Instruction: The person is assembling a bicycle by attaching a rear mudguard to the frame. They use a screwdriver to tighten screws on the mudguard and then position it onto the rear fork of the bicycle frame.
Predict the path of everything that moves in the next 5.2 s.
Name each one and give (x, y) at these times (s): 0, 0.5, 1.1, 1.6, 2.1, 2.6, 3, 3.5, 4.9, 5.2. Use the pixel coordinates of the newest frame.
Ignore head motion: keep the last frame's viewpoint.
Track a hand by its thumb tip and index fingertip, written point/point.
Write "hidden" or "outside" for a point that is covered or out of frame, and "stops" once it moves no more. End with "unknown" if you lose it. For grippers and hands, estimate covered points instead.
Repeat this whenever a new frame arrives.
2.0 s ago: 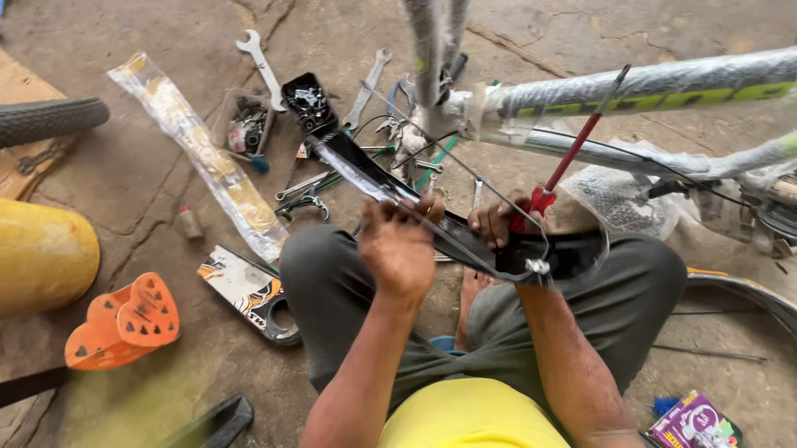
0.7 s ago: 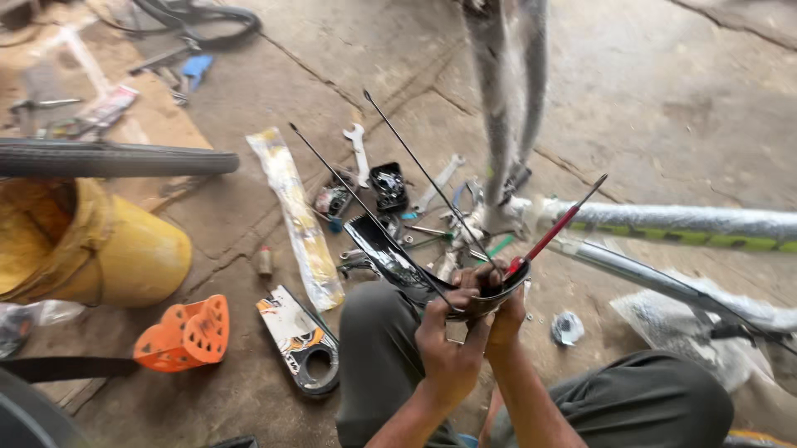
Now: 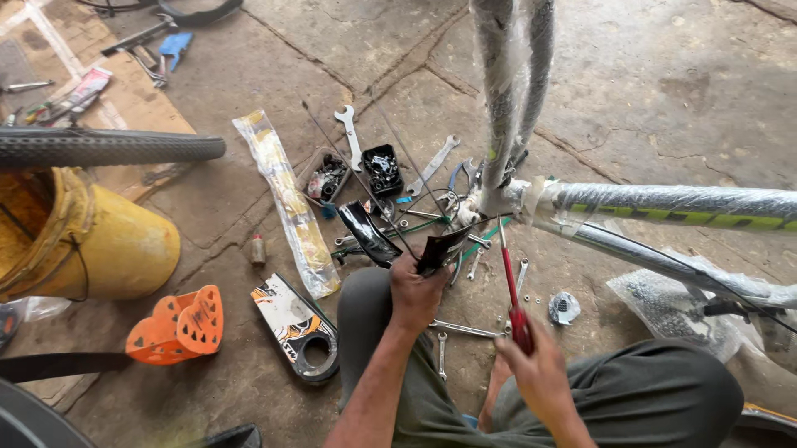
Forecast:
black mudguard with wire stays: (396, 253) (433, 250) (447, 252) (454, 255) (468, 256) (461, 254) (463, 255) (459, 253) (462, 255) (466, 249)
red screwdriver: (513, 299) (508, 362) (511, 371) (515, 380) (517, 369) (518, 364) (527, 357) (532, 354) (521, 366) (518, 367)
left hand: (451, 262)/(445, 254) (456, 272)/(449, 259) (468, 273)/(461, 257) (468, 275)/(464, 261) (475, 279)/(471, 272) (472, 274)/(471, 268) (468, 274)/(466, 266) (471, 271)/(464, 265) (473, 270)/(468, 259) (475, 271)/(470, 260)
right hand: (499, 339)/(509, 321) (518, 408)/(535, 369) (516, 418)/(531, 381) (526, 424)/(543, 386) (524, 414)/(548, 367) (524, 399)/(539, 351) (543, 398)/(539, 343) (546, 398)/(549, 343) (535, 405)/(532, 356) (540, 404)/(539, 371)

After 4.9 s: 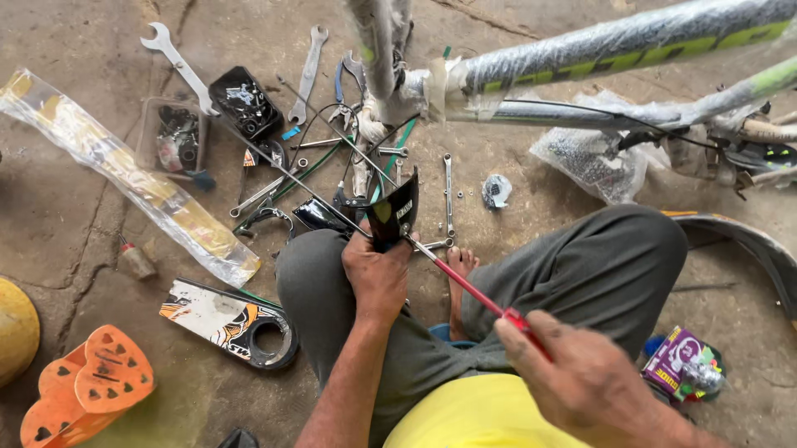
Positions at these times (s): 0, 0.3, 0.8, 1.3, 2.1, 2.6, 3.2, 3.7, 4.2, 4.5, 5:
black mudguard with wire stays: (391, 217) (393, 208) (389, 212) (391, 214) (356, 198) (506, 224) (512, 228) (452, 226) (443, 228) (437, 222) (452, 224)
red screwdriver: (496, 309) (490, 304) (493, 294) (487, 303) (442, 273) (386, 257) stops
black brake caliper: (269, 214) (269, 214) (269, 214) (269, 214) (269, 214) (269, 214) (269, 214) (269, 214) (269, 214) (269, 214) (235, 204)
left hand: (410, 228)/(400, 220) (413, 228)/(402, 220) (409, 230)/(400, 222) (413, 231)/(398, 223) (395, 219)/(383, 213) (512, 246)/(500, 222) (287, 174)/(299, 142) (126, 198)/(149, 151) (231, 171)/(239, 171) (287, 227)/(289, 229) (265, 224)/(281, 222)
right hand: (528, 353)/(512, 312) (532, 348)/(515, 307) (516, 346)/(508, 302) (511, 352)/(509, 307) (466, 303)/(456, 287) (508, 258)/(494, 210) (478, 235)/(494, 194) (430, 233)/(447, 196) (424, 218)/(446, 188) (422, 219)/(445, 194) (432, 226)/(458, 188)

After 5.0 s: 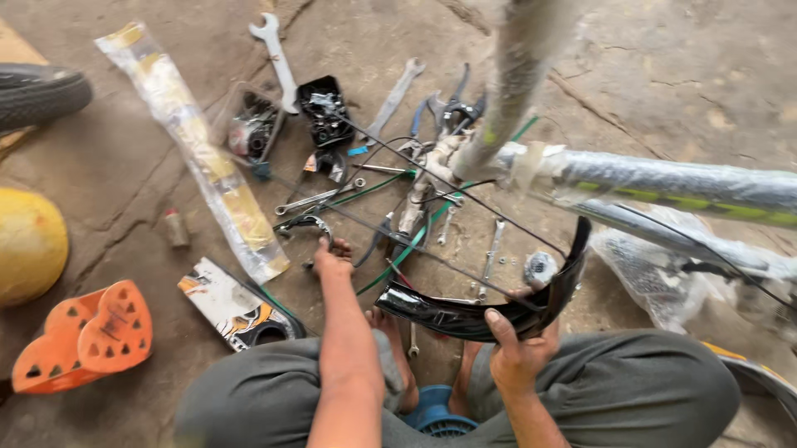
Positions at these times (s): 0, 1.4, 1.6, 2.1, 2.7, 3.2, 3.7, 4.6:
black mudguard with wire stays: (517, 319) (769, 247) (784, 239) (763, 245) (695, 250) (736, 260) (755, 258) outside
black brake caliper: (311, 225) (709, 92) outside outside (654, 76) (617, 128) (638, 131) outside
bubble-wrapped bicycle fork: (523, 68) (501, 11) (497, 27) (460, 38) (503, 15) (521, 10) (514, 17) (465, 20)
left hand: (319, 231)/(335, 235) (434, 110)/(432, 106) (447, 111)/(442, 105) (455, 111)/(452, 106) (451, 118)/(450, 101) (462, 111)/(449, 68) (465, 110)/(456, 98) (451, 113)/(432, 70)
right hand: (495, 313)/(534, 284) outside outside outside (773, 226)/(776, 230) (787, 224)/outside (791, 220)/outside (786, 208)/outside

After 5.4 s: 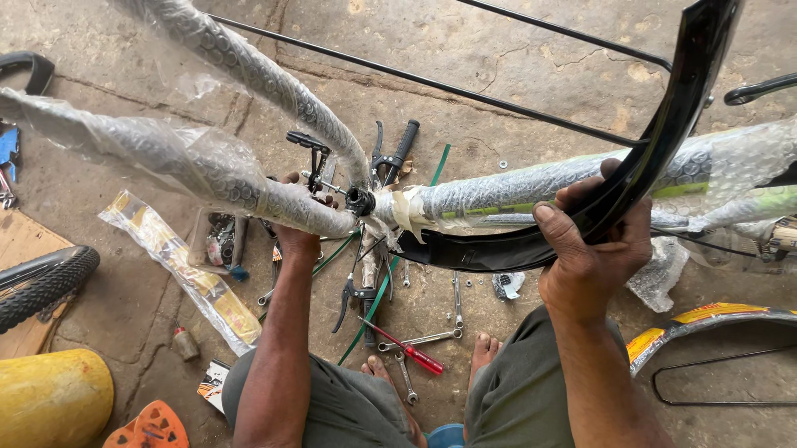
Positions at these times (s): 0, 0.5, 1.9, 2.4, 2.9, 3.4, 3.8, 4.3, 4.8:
black mudguard with wire stays: (598, 212) (602, 210) (599, 249) (641, 229) (672, 234) (702, 277) (710, 223) (708, 181) (600, 151)
black brake caliper: (314, 157) (305, 153) (338, 216) (331, 249) (332, 247) (345, 241) (318, 224) (318, 176) (322, 178)
bubble-wrapped bicycle fork: (224, 174) (219, 173) (312, 128) (291, 151) (310, 160) (313, 143) (279, 146) (256, 147) (283, 152)
left hand: (306, 190)/(296, 176) (294, 188)/(297, 183) (375, 232)/(360, 205) (366, 250)/(374, 240) (344, 254)/(348, 226) (325, 239)/(342, 236) (316, 221)/(306, 198) (323, 214)/(328, 208) (334, 206)/(336, 201)
right hand: (540, 207)/(599, 173) (541, 208)/(599, 175) (592, 231)/(646, 222) (668, 206)/(685, 207) (774, 219)/(759, 232) outside outside (749, 194)/outside (615, 140)/(665, 93)

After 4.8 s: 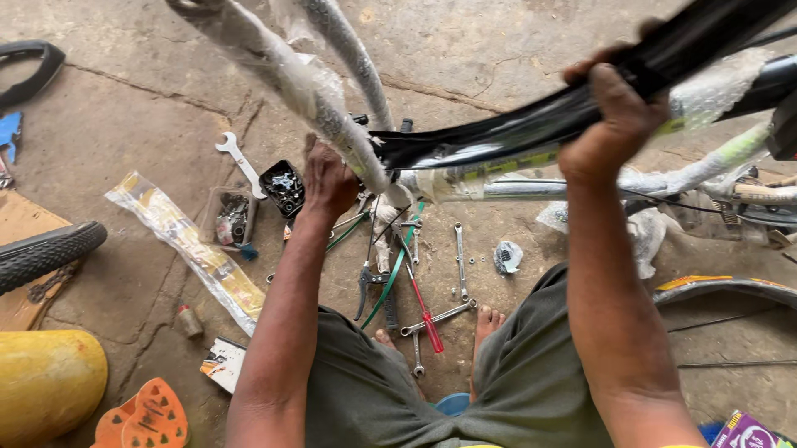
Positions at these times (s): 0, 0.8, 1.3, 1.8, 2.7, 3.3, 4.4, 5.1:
black mudguard with wire stays: (585, 105) (639, 155) hidden hidden (569, 216) (536, 210) stops
black brake caliper: (349, 127) (349, 159) hidden hidden (342, 144) stops
bubble-wrapped bicycle fork: (318, 100) (348, 118) (339, 84) (332, 77) (346, 81) (349, 87) (347, 79) (343, 75)
left hand: (358, 152)/(359, 150) (361, 138)/(361, 128) (348, 146)/(347, 138) (339, 145)/(334, 120) (348, 141)/(330, 113) stops
right hand: (601, 68)/(636, 31) (659, 124)/(665, 114) unknown

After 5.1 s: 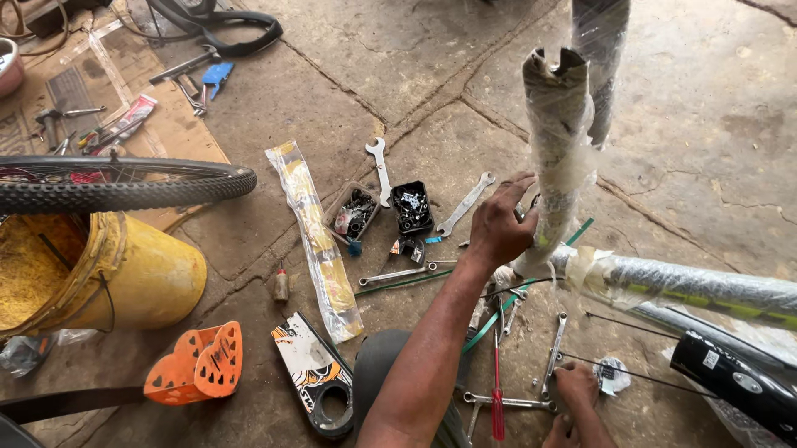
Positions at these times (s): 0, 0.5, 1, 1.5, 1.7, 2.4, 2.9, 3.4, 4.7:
black brake caliper: (523, 212) (525, 210) (525, 214) (526, 221) (526, 224) (541, 210) (543, 207) (544, 204) (538, 208)
bubble-wrapped bicycle fork: (563, 149) (567, 152) (561, 185) (563, 200) (562, 175) (582, 150) (565, 148) (577, 143) (569, 159)
slim silver ring spanner: (553, 353) (545, 354) (569, 346) (551, 362) stops
left hand: (532, 210)/(532, 177) (532, 212)/(533, 176) (559, 219)/(550, 196) (547, 219)/(544, 198) (532, 218)/(527, 181) (549, 212)/(545, 175) (542, 211)/(533, 169) (545, 216)/(539, 180) (547, 217)/(534, 187)
right hand: (553, 364)/(560, 363) (532, 368)/(534, 364) (535, 358)/(537, 350) (566, 342)/(564, 342) (553, 354)/(553, 350) (524, 365)/(523, 361) (505, 230)/(489, 215) (580, 298)/(580, 282) (573, 246)/(574, 243)

